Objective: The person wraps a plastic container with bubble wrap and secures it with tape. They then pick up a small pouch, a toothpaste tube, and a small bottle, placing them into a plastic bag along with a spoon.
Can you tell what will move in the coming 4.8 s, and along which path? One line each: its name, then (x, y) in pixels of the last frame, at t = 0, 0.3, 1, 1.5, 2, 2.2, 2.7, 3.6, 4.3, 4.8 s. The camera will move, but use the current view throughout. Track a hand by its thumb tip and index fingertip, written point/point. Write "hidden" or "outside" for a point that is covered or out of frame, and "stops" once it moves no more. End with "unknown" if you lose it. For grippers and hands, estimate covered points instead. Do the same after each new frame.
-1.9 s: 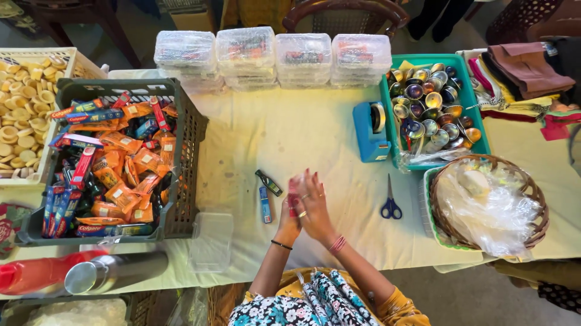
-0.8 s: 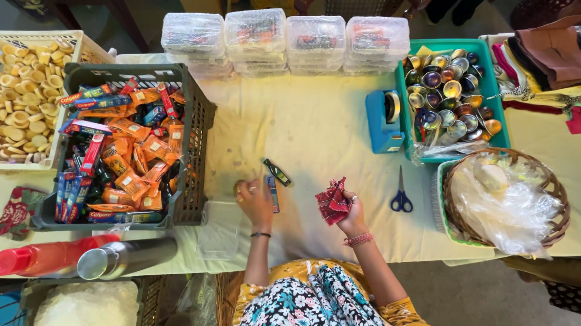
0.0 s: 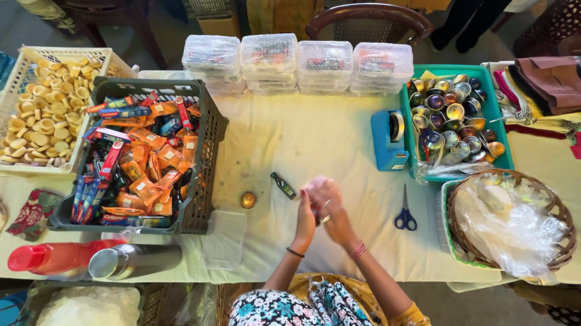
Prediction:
red patterned cloth: (322, 192) (318, 180) (339, 191) (327, 201) (333, 192) (327, 195) (322, 207) (312, 231) (315, 232) (313, 226)
small red and blue toothpaste box: (309, 205) (321, 205) (332, 210) (329, 193) (331, 208) (324, 201) (320, 202) (307, 213) (312, 211) (310, 215)
left hand: (306, 195)/(321, 196) (309, 198)/(319, 200) (323, 203)/(320, 206) (324, 208)/(319, 191) (329, 223)/(325, 200) (330, 224)/(320, 195) (329, 221)/(318, 194) (302, 199)/(297, 199) (303, 198)/(312, 194) (302, 201)/(306, 195)
right hand: (320, 204)/(312, 190) (322, 196)/(317, 180) (348, 197)/(344, 191) (335, 201)/(327, 198) (334, 197)/(331, 199) (331, 205)/(324, 205) (327, 204)/(316, 205) (310, 225)/(306, 227) (321, 211)/(308, 219) (322, 213)/(312, 214)

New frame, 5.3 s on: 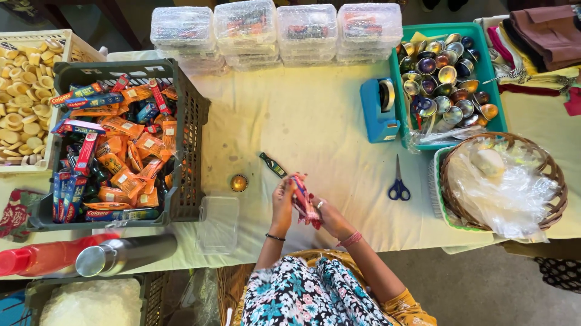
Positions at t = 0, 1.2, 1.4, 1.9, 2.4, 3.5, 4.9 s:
red patterned cloth: (308, 211) (315, 195) (317, 215) (311, 212) (315, 213) (334, 202) (313, 196)
small red and blue toothpaste box: (300, 194) (319, 205) (308, 190) (298, 185) (306, 188) (315, 186) (313, 210)
left hand: (293, 181)/(301, 177) (307, 182)/(311, 175) (299, 178)/(304, 171) (292, 175)/(291, 167) (296, 182)/(297, 174) (306, 187)/(304, 177) (309, 188)/(314, 188)
right hand: (313, 198)/(302, 203) (322, 188)/(309, 196) (321, 190)/(309, 199) (314, 196)/(302, 203) (320, 192)/(306, 203) (332, 185)/(325, 186) (316, 189)/(304, 199)

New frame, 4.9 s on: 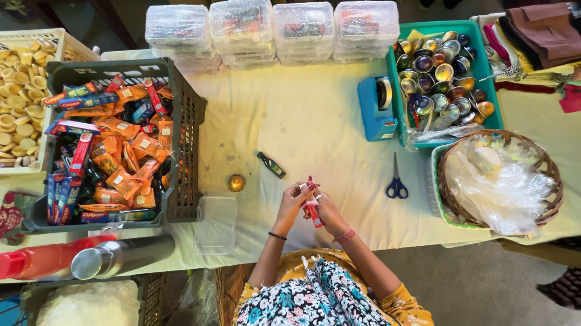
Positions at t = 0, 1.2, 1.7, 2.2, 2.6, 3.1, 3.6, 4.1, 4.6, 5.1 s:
red patterned cloth: (311, 195) (315, 195) (311, 197) (322, 203) (319, 199) (308, 212) (312, 209) (316, 205) (323, 213) (324, 183)
small red and blue toothpaste box: (312, 208) (318, 205) (313, 202) (304, 187) (309, 188) (302, 193) (306, 191) (304, 184) (322, 193) (314, 188)
left hand: (308, 187)/(313, 187) (309, 185)/(314, 179) (304, 183)/(310, 176) (291, 180)/(289, 176) (310, 186)/(303, 180) (297, 183)/(299, 177) (299, 183)/(303, 176) (311, 189)/(315, 187) (327, 200)/(315, 201) (316, 196)/(309, 188)
right hand: (315, 188)/(303, 198) (317, 186)/(307, 197) (313, 191)/(304, 199) (322, 189)/(315, 196) (326, 186)/(322, 181) (311, 199)/(304, 209) (317, 192)/(304, 203) (321, 189)/(315, 202) (323, 197)/(314, 198) (335, 181)/(326, 179)

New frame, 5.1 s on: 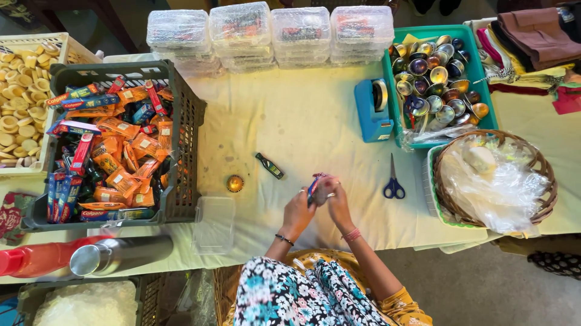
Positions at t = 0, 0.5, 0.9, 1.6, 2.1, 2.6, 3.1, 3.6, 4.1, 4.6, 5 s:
red patterned cloth: (323, 186) (328, 194) (333, 200) (330, 198) (303, 182) (299, 175) (306, 173) (299, 178) (306, 174) (306, 173) (305, 158)
small red and blue toothpaste box: (313, 190) (308, 190) (251, 184) (246, 194) stops
small dark green bottle: (270, 166) (270, 166) (270, 166) (299, 172) (304, 178) (306, 172) (299, 179) (307, 174) (304, 177) stops
left hand: (315, 199)/(308, 191) (315, 198)/(305, 195) (269, 191)/(250, 180) (300, 194)/(303, 185) (298, 200)/(299, 184) (298, 196)/(289, 176) (297, 196)/(289, 176) (296, 195)/(290, 176) (296, 194)/(295, 181) (295, 187)/(294, 179) (299, 182)/(302, 174)
right hand: (334, 183)/(325, 182) (337, 183)/(328, 189) (344, 188)/(332, 191) (342, 187)/(329, 189) (306, 199)/(305, 183) (307, 195)/(300, 175) (311, 190)/(302, 173) (307, 196)/(299, 178) (312, 187)/(304, 173) (314, 187)/(305, 170) (308, 173)/(306, 153)

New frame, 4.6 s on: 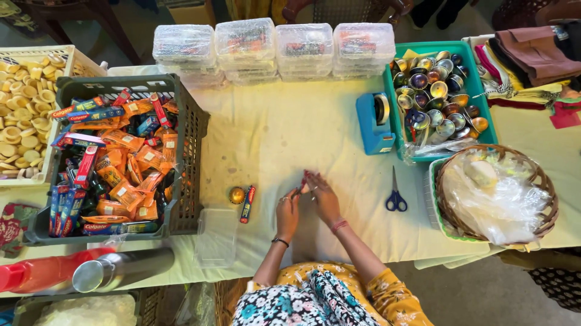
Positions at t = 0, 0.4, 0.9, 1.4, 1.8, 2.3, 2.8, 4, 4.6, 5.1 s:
red patterned cloth: (307, 181) (306, 167) (319, 159) (313, 169) (320, 172) (314, 175) (322, 173) (325, 168) (315, 188) (341, 163)
small dark green bottle: (301, 189) (305, 188) (312, 182) (317, 167) (323, 179) (320, 175) (308, 178) (315, 184) (299, 184) (331, 192)
left hand: (296, 196)/(295, 188) (300, 190)/(303, 183) (314, 195)/(311, 182) (314, 194)/(310, 180) (316, 199)/(317, 185) (325, 199)/(302, 180) (312, 190)/(307, 173) (321, 193)/(306, 180) (298, 187)/(293, 174) (327, 198)/(327, 207)
right hand: (314, 195)/(306, 179) (309, 182)/(307, 162) (323, 170)/(330, 152) (324, 169)/(323, 155) (332, 163)/(321, 161) (327, 165)/(312, 164) (326, 163)/(320, 163) (330, 166)/(314, 165) (315, 188)/(309, 194) (342, 165)/(334, 167)

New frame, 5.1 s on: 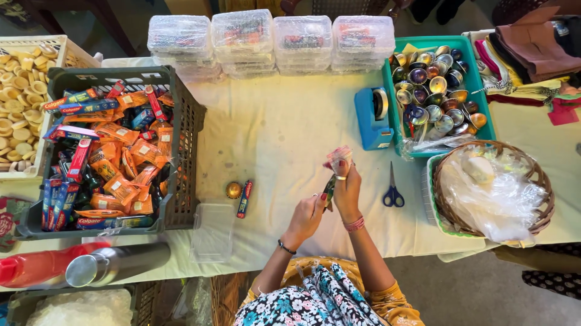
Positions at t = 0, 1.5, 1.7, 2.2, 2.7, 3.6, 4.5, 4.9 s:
red patterned cloth: (339, 160) (298, 188) (296, 194) (289, 207) (293, 207) (286, 220) (301, 209) (315, 193)
small dark green bottle: (329, 189) (304, 178) (291, 179) (285, 200) (278, 201) (273, 199) (285, 194) (320, 203)
left hand: (325, 196)/(325, 205) (280, 188)/(283, 180) (282, 186)/(281, 175) (275, 180)/(281, 183) (263, 186)/(265, 192) (269, 180)/(266, 180) (292, 191)/(285, 185) (322, 204)/(324, 196)
right hand: (340, 162)/(332, 165) (307, 184)/(294, 181) (293, 194)/(288, 192) (286, 210)/(293, 212) (293, 194)/(299, 195) (291, 210)/(288, 218) (302, 193)/(297, 198) (318, 193)/(307, 192)

